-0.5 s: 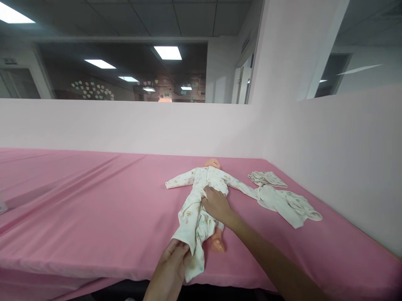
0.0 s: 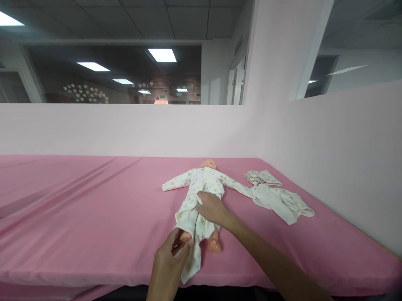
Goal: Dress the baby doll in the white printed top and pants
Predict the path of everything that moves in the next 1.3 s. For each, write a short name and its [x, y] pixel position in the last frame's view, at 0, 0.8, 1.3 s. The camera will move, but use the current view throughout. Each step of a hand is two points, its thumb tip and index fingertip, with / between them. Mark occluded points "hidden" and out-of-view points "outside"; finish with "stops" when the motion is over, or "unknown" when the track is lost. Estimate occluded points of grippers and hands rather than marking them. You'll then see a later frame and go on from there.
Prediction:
left hand: [191, 239]/[187, 232] [189, 224]/[185, 222] [212, 215]/[206, 208]
right hand: [202, 205]/[200, 204] [215, 234]/[217, 228] [202, 260]/[197, 254]

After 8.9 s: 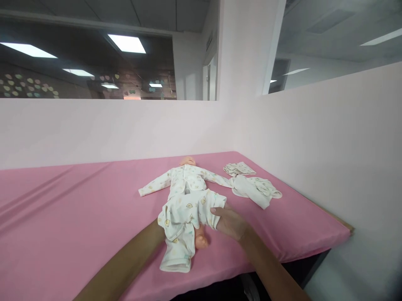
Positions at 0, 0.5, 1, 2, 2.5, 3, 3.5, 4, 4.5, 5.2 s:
white printed baby pants: [187, 216] [187, 220] [187, 223] [181, 241] [197, 239] [199, 232] [201, 231] [203, 230] [202, 236] [195, 232]

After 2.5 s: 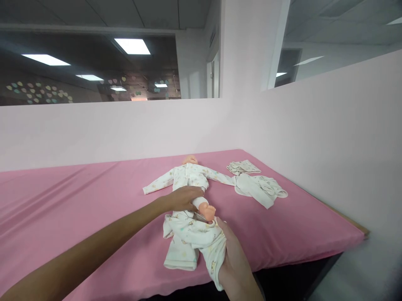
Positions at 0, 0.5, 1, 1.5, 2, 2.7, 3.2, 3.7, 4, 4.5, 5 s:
white printed baby pants: [195, 237] [197, 230] [199, 229] [202, 228] [200, 234] [194, 229] [194, 228] [193, 228] [193, 222] [195, 219] [193, 218]
left hand: [197, 208]/[200, 204] [199, 205]/[203, 206] [202, 205]/[207, 206] [211, 232]/[211, 230] [201, 217]/[198, 227] [194, 203]/[195, 207] [194, 207]/[194, 202] [176, 247]/[183, 214] [182, 241]/[186, 214] [178, 231]/[186, 212] [190, 239]/[179, 201]
right hand: [217, 214]/[213, 217] [210, 212]/[210, 208] unknown

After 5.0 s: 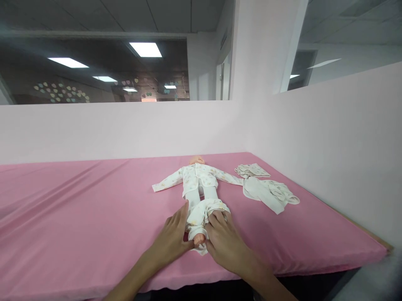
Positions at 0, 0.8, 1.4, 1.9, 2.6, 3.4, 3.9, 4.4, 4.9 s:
left hand: [199, 237]/[188, 200] [187, 226]/[190, 200] [185, 214]/[187, 210] [189, 202]/[184, 209] [187, 209]/[185, 208] [186, 192]/[182, 202] [187, 189]/[180, 194] [185, 184]/[186, 184] [184, 182]/[187, 184]
right hand: [207, 236]/[207, 235] [208, 224]/[205, 222] [222, 206]/[217, 204] [218, 195]/[218, 200] [197, 204]/[200, 206] [204, 190]/[204, 190] [214, 187]/[211, 185] [214, 183]/[212, 181] [213, 182]/[209, 180]

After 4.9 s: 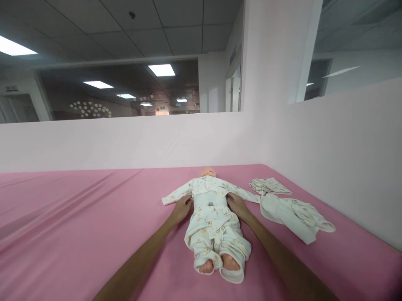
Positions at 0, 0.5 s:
left hand: [194, 200]/[197, 201] [198, 188]/[197, 191]
right hand: [225, 200]/[221, 198] [219, 187]/[221, 190]

